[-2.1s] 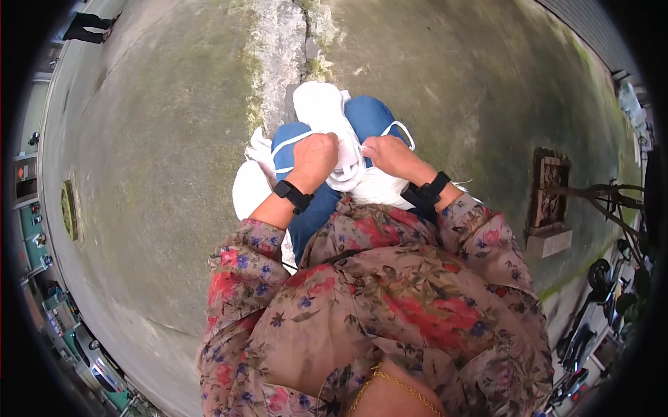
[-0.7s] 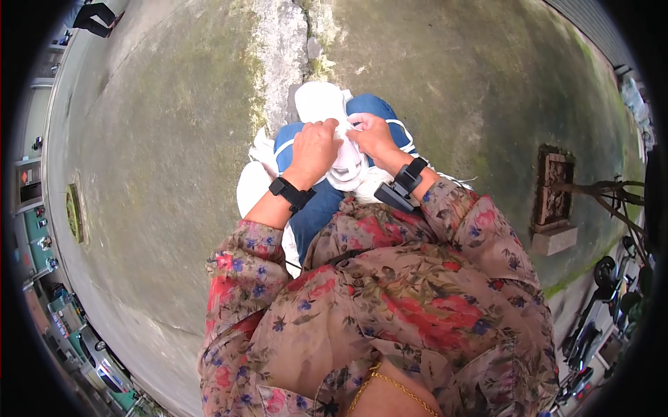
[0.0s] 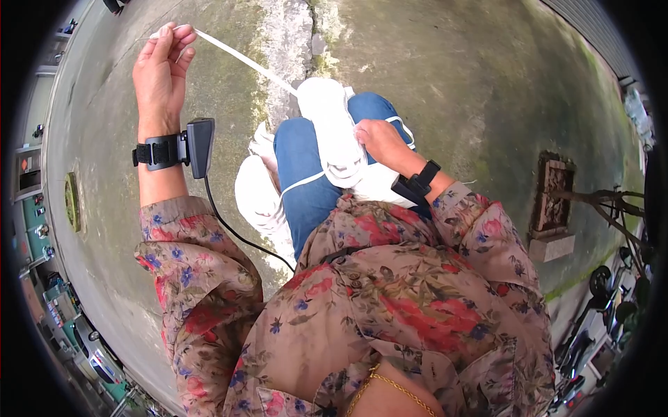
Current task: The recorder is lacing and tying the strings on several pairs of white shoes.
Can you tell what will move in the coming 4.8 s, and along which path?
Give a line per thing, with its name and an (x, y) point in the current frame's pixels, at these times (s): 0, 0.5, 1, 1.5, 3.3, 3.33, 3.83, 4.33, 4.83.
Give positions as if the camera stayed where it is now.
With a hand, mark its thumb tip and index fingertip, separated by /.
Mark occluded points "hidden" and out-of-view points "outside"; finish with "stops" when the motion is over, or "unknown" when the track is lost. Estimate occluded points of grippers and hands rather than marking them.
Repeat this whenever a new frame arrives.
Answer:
white shoelace: (250, 64) (242, 71) (338, 125) (333, 132) (337, 134) (338, 135) (338, 138) (341, 137) (334, 135)
left hand: (165, 30)/(176, 24) (158, 44)/(167, 36) (325, 147)/(326, 144) (319, 141)/(313, 141) (265, 149)/(262, 147) (268, 154)/(262, 152) (312, 159)/(309, 158) (312, 151)/(312, 151) (313, 138)/(310, 143)
right hand: (358, 134)/(360, 135) (354, 137)/(353, 137) (347, 134)/(342, 126) (340, 136)/(340, 129) (402, 119)/(403, 113) (402, 128)/(406, 120) (378, 153)/(381, 153) (371, 137)/(373, 140) (364, 140)/(363, 137)

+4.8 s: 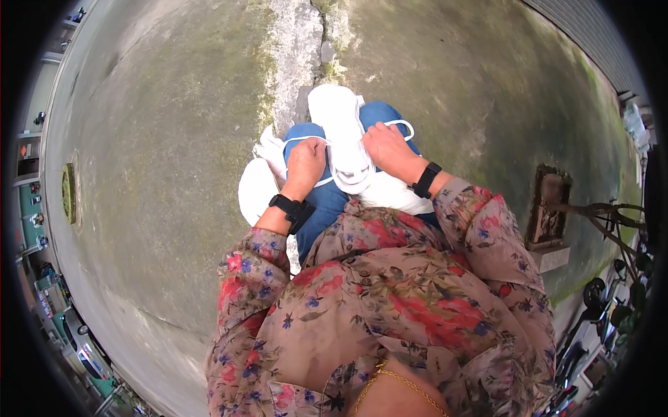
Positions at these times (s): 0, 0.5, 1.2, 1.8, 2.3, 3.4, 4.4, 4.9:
white shoelace: (343, 141) (348, 139) (348, 138) (348, 137) (353, 131) (357, 129) (354, 132) (331, 143)
left hand: (323, 143)/(320, 147) (330, 146)/(328, 150) (326, 145)/(323, 142) (336, 143)/(331, 141) (343, 143)/(344, 138) (356, 135)/(356, 134) (342, 150)/(335, 146) (303, 151)/(302, 148)
right hand: (372, 147)/(371, 144) (372, 145)/(377, 144) (374, 148)/(372, 147) (365, 147)/(360, 142) (371, 137)/(366, 130) (361, 135)/(359, 130) (364, 143)/(363, 136) (369, 140)/(372, 136)

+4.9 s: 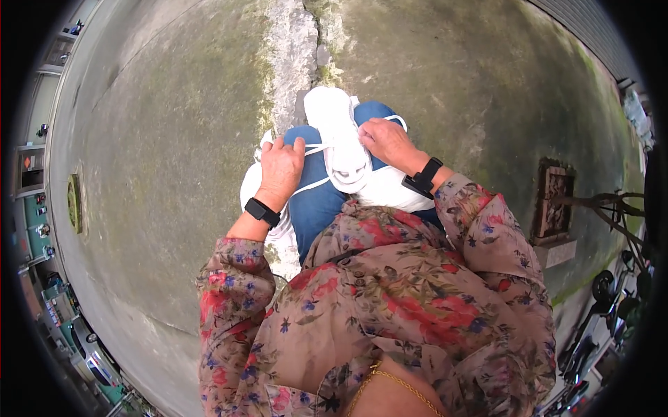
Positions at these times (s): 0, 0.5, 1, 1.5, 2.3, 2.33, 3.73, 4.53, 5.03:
white shoelace: (326, 146) (332, 144) (332, 141) (334, 147) (330, 144) (333, 140) (346, 144) stops
left hand: (299, 155)/(298, 152) (305, 148)/(306, 145) (310, 145)/(314, 148) (317, 147)/(318, 151) (297, 137)/(300, 137) (300, 138)/(301, 138) (320, 157)/(322, 157) (319, 156)/(322, 163) (321, 153)/(319, 157)
right hand: (364, 141)/(366, 137) (367, 154)/(365, 150) (361, 125)/(362, 122) (348, 163)/(347, 168) (351, 149)/(356, 158) (366, 129)/(371, 141) (378, 153)/(380, 157) (369, 152)/(377, 150) (370, 153)/(378, 153)

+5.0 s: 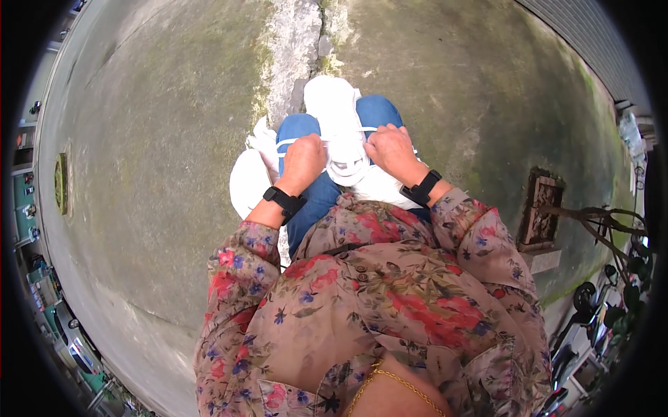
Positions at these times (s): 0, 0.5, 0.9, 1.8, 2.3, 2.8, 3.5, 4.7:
white shoe upper: (249, 181) (249, 181) (249, 181) (249, 181) (256, 186) (259, 189) (225, 151) (348, 129)
white shoelace: hidden hidden hidden hidden (380, 173) (375, 159) (394, 29) (399, 142)
left hand: (319, 144)/(316, 147) (328, 152)/(322, 153) (328, 155)/(329, 153) (347, 89)/(347, 93) (278, 107)/(274, 103) (244, 192)/(236, 189) (192, 167)/(191, 176) (302, 158)/(291, 164)
right hand: (369, 147)/(377, 147) (364, 151)/(374, 152) (370, 150)/(369, 149) (387, 154)/(388, 154) (382, 180)/(383, 174) (377, 161)/(381, 162) (425, 43)/(393, 50) (373, 113)/(374, 118)

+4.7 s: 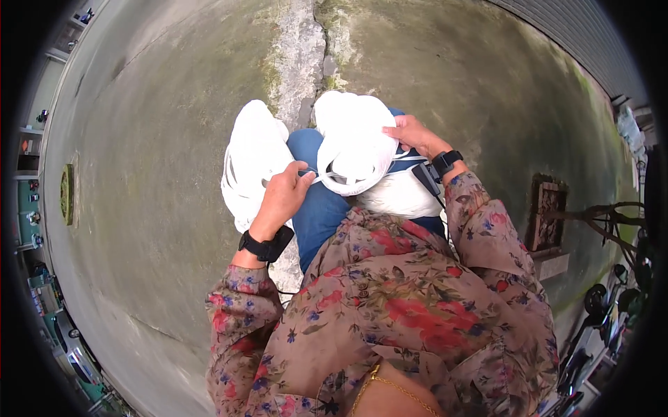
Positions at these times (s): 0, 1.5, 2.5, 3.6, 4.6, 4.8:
white shoe upper: (357, 144) (349, 145) (349, 131) (353, 150) stops
white shoe upper: (256, 162) (254, 182) stops
white shoelace: (407, 157) (410, 126) (361, 175) (357, 142) (349, 139) (346, 139)
left hand: (312, 174)/(300, 181) (340, 185)/(331, 176) (349, 152)/(359, 165) (346, 145)/(340, 142) stops
right hand: (381, 129)/(381, 134) (413, 79)/(406, 76) (360, 171)/(359, 164) (366, 142)/(367, 144) (359, 137)/(359, 139) (354, 137)/(348, 133)

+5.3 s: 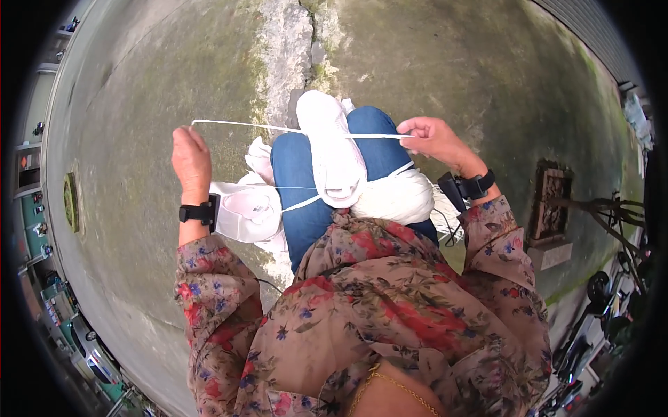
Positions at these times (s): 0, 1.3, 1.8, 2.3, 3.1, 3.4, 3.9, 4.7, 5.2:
white shoelace: (324, 133) (346, 133) (343, 133) (335, 135) (337, 141) (307, 144) (322, 134) (333, 134) (330, 146)
left hand: (193, 128)/(189, 135) (338, 130)/(342, 135) (335, 136)/(340, 139) (331, 138)/(330, 132) (337, 154)/(331, 155) (297, 152)/(302, 148) (311, 144)/(311, 145) (316, 141)/(314, 141) (325, 156)/(319, 154)
right hand: (403, 141)/(400, 135) (358, 139)/(355, 139) (354, 132)/(357, 134) (349, 136)/(353, 135) (349, 151)/(347, 143) (311, 221)/(324, 215) (327, 131)/(336, 127) (341, 126)/(339, 140) (339, 156)/(341, 158)

